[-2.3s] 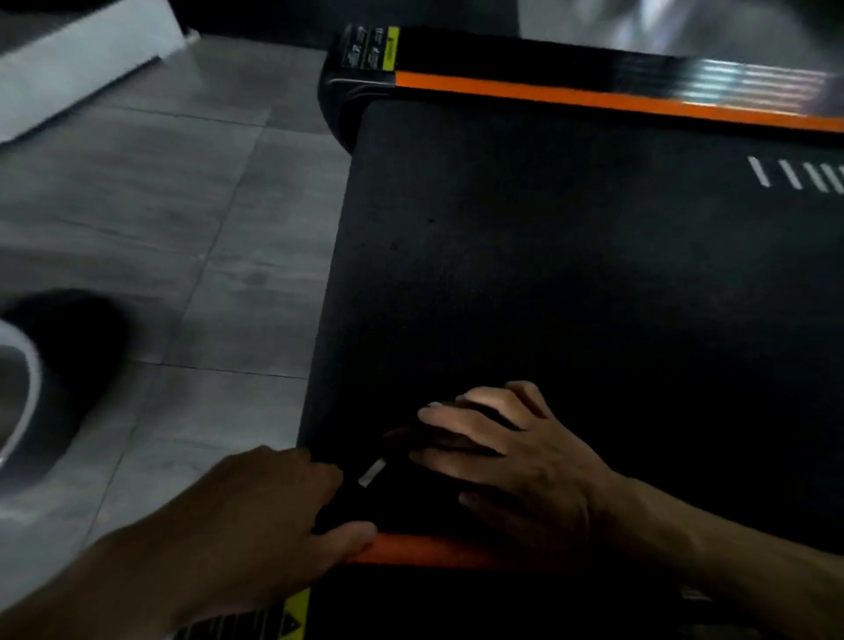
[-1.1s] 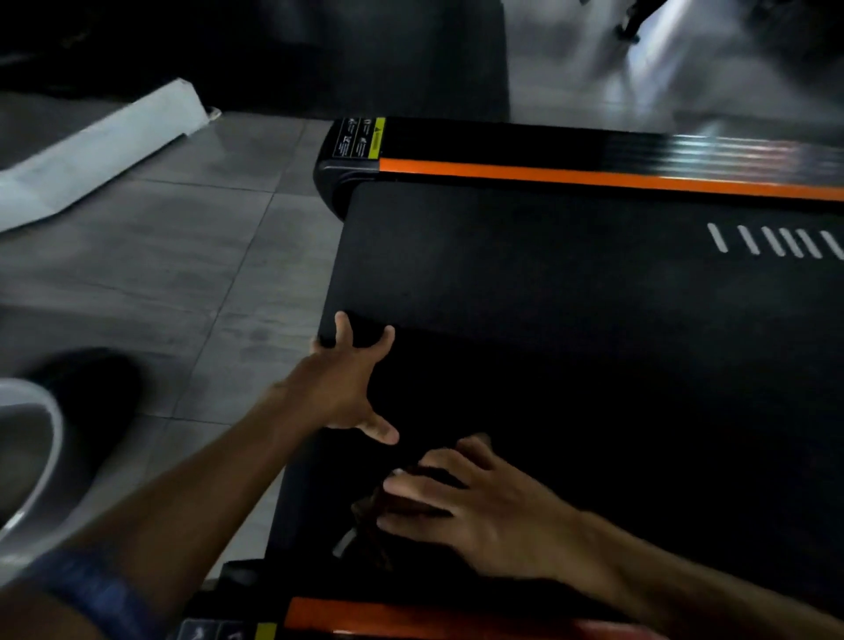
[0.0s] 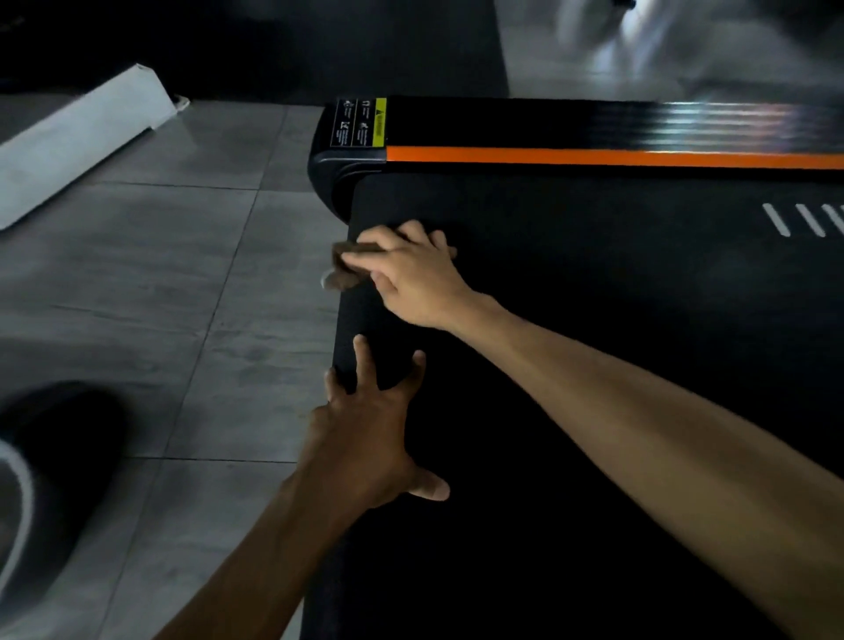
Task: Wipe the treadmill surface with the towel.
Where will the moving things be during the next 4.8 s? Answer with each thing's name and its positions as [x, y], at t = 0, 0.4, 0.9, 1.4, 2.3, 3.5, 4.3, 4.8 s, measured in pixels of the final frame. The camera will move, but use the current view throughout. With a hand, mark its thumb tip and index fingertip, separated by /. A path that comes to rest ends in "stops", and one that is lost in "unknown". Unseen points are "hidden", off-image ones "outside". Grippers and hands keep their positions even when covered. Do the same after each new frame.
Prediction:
brown towel with white trim: [359, 263] [392, 196] [395, 229] [425, 346] [440, 361] [405, 338] [395, 241] [389, 210]
left hand: [447, 494]/[425, 341] [445, 492]/[424, 342] [442, 490]/[423, 344] [437, 499]/[423, 363] [420, 464]/[420, 362] [395, 359]/[410, 309] [382, 248]/[379, 238] [372, 205]/[377, 195]
right hand: [387, 268]/[355, 248] [401, 220]/[384, 202] [429, 245]/[402, 227] [473, 372]/[428, 349] [482, 416]/[448, 328] [421, 399]/[430, 346] [420, 389]/[426, 327] [398, 383]/[413, 316]

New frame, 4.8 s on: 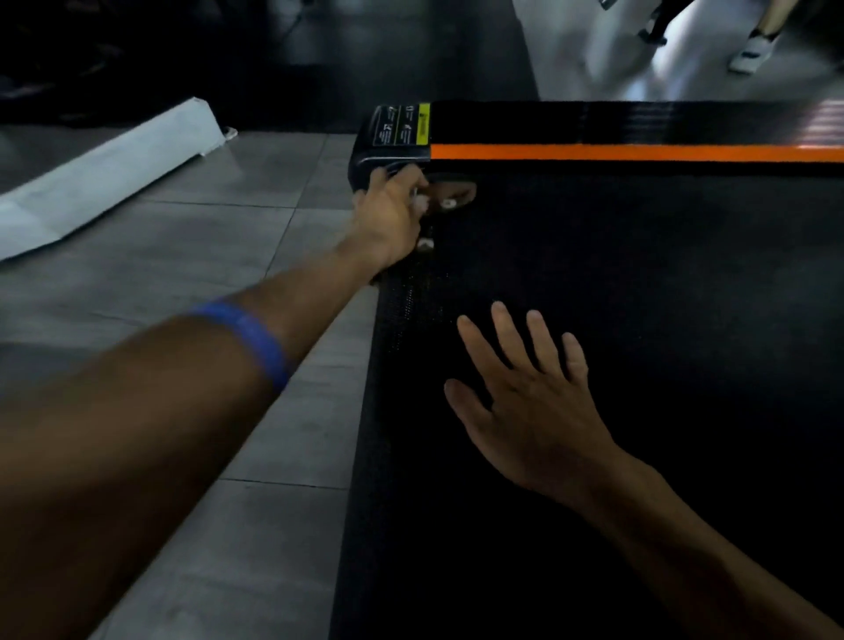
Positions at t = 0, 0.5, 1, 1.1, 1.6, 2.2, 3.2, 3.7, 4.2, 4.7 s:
brown towel with white trim: [433, 206] [402, 286] [416, 201] [413, 266] [412, 210] [422, 520] outside outside outside outside
left hand: [415, 200]/[420, 191] [393, 285]/[402, 269] [403, 205]/[406, 204] [392, 267]/[395, 267] [393, 200]/[395, 200] [387, 497]/[405, 472] [369, 625]/[422, 561] outside/[284, 567] [366, 570]/[400, 562] [479, 554]/[525, 564]
right hand: [450, 377]/[465, 303] [444, 374]/[461, 302] [446, 372]/[457, 304] [449, 373]/[458, 304] [446, 371]/[456, 305] [474, 364]/[458, 321] outside/[336, 521] [574, 628]/[524, 636] outside outside

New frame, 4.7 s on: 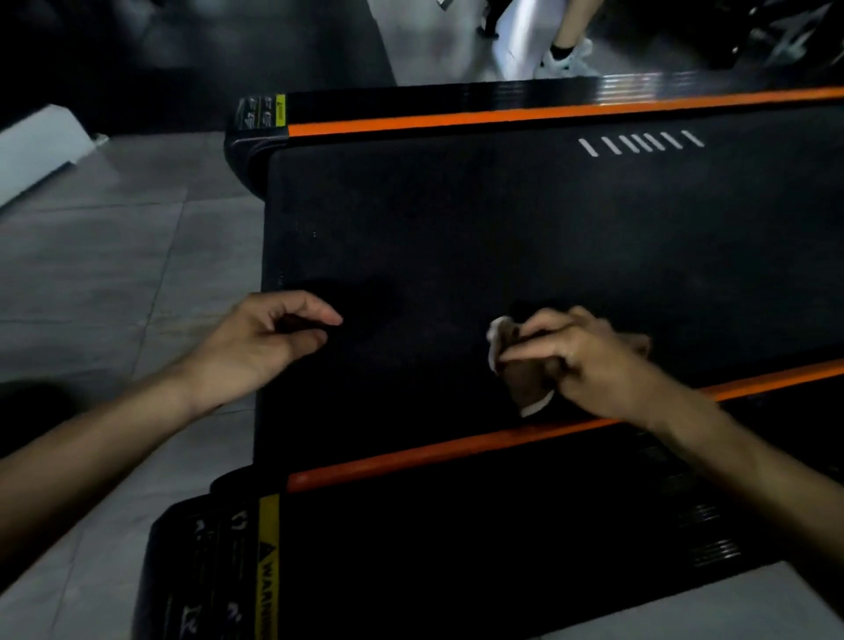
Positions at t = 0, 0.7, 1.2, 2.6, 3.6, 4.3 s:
brown towel with white trim: [534, 367] [466, 286] [443, 224] [384, 155] [262, 281] [145, 404]
left hand: [325, 334]/[343, 323] [295, 301]/[312, 286] [281, 285]/[303, 273] [325, 264]/[329, 221] [196, 336]/[202, 319] [114, 364]/[159, 344]
right hand: [544, 361]/[494, 358] [466, 305]/[443, 295] [455, 236]/[450, 204] [391, 156]/[387, 149] [244, 317]/[234, 340] [121, 365]/[101, 354]

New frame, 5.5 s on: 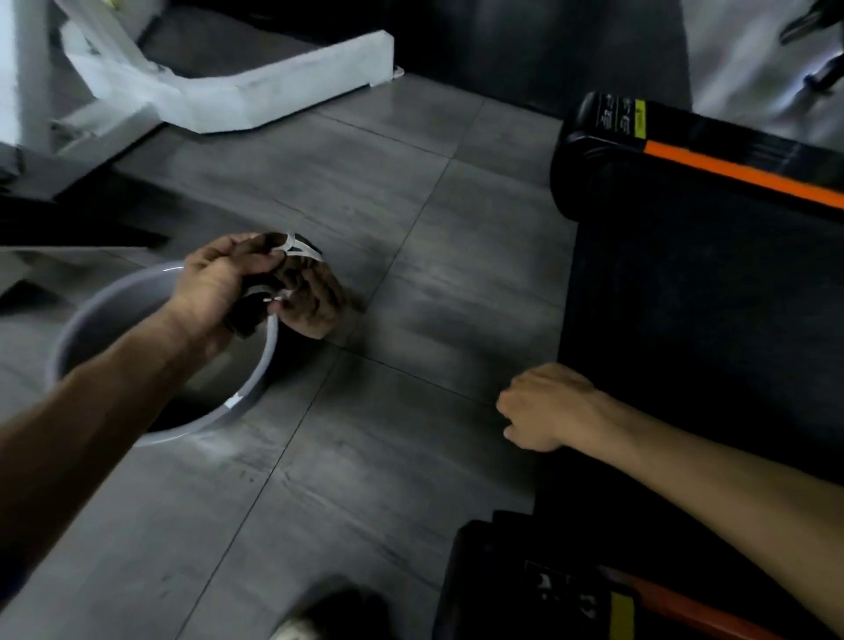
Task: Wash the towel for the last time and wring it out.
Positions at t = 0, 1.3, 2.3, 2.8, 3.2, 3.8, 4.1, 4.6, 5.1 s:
brown towel with white trim: [293, 288] [152, 349] [131, 412] [205, 429] [242, 438] [210, 421] [227, 443] [234, 440] [220, 424]
round grey plastic basin: [165, 354] [165, 354] [201, 390] [222, 444] stops
left hand: [281, 257]/[282, 241] [143, 325]/[138, 301] [124, 389]/[130, 373] [206, 404]/[223, 390] [236, 460]/[243, 405] [194, 396]/[230, 397] [208, 400]/[226, 413] [212, 433]/[231, 414] [205, 412]/[223, 415]
right hand: [504, 420]/[511, 410] [417, 410]/[411, 382] [223, 502]/[233, 455] [260, 482]/[269, 468] [264, 460]/[246, 400] [189, 416]/[201, 395] [225, 406]/[237, 416] [268, 440]/[248, 415] [183, 447]/[220, 385]

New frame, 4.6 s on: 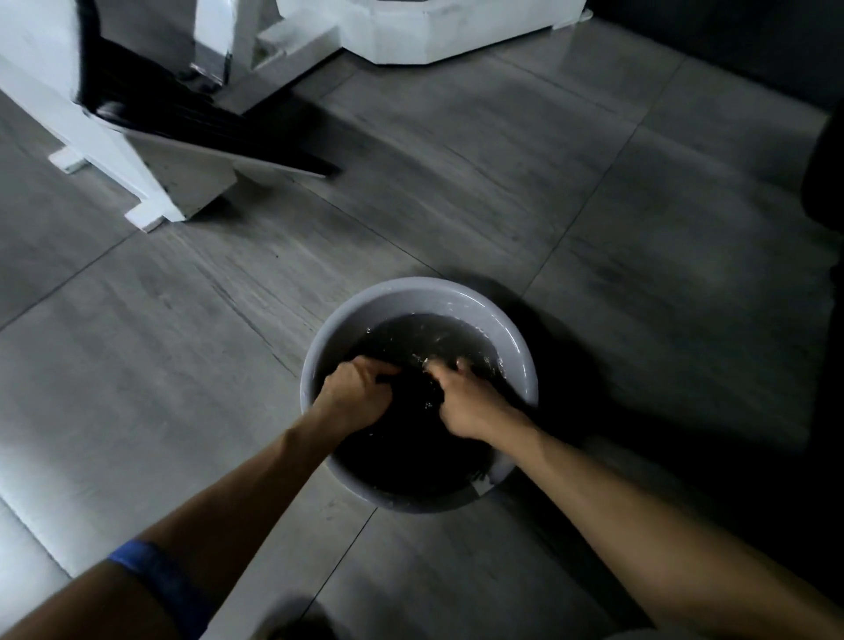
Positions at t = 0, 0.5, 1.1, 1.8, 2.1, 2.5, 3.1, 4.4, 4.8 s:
brown towel with white trim: [411, 389] [412, 372] [421, 392] [417, 381] [422, 384] [413, 397] [441, 371] [439, 402] [431, 378]
left hand: [396, 378]/[409, 362] [393, 356]/[411, 363] [400, 404]/[418, 358] [407, 358]/[423, 366] [406, 377]/[415, 355] [395, 423]/[403, 355] [424, 394]/[432, 348] [428, 379]/[451, 355] [427, 386]/[428, 365]
right hand: [448, 398]/[423, 367] [388, 388]/[417, 332] [447, 405]/[434, 370] [412, 385]/[417, 355] [452, 401]/[442, 372] [434, 399]/[426, 383] [456, 345]/[451, 348] [423, 404]/[399, 414] [445, 391]/[442, 370]

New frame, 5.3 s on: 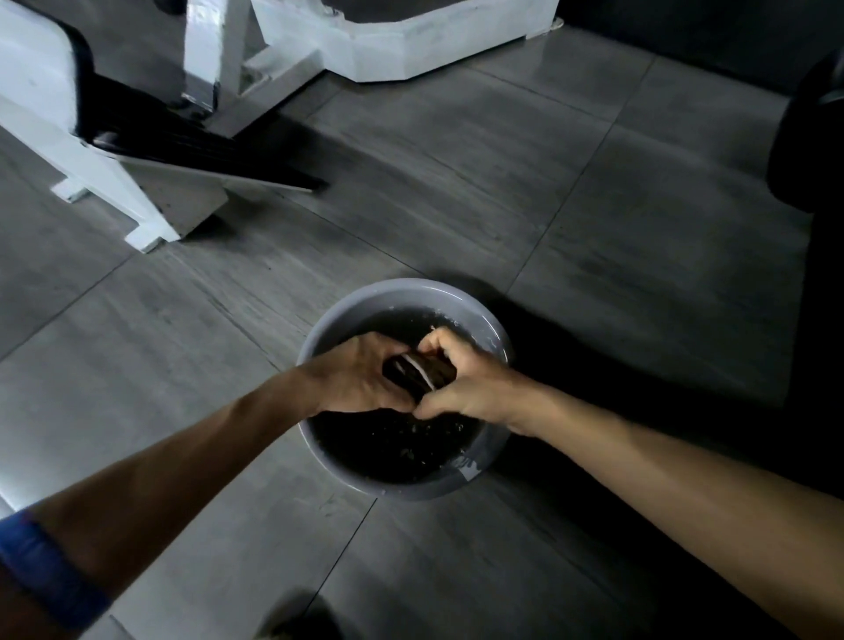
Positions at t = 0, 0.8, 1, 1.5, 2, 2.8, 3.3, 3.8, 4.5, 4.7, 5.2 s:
brown towel with white trim: [418, 372] [422, 362] [418, 374] [411, 396] [496, 281] [612, 216] [678, 153] [634, 170] [589, 189] [548, 192] [511, 196]
left hand: [415, 408]/[425, 382] [411, 370]/[418, 340] [426, 398]/[431, 385] [430, 406]/[433, 406] [463, 284]/[459, 233] [589, 155]/[607, 136] [529, 126]/[540, 135] [492, 264]/[469, 241] [409, 190]/[386, 173] [397, 174]/[396, 118] [384, 161]/[381, 152]
right hand: [414, 403]/[417, 359] [430, 382]/[433, 366] [447, 351]/[422, 334] [445, 370]/[424, 349] [521, 234]/[495, 258] [755, 78]/[711, 129] outside outside [763, 41]/[740, 19] [722, 84]/[755, 68] [657, 158]/[640, 158]

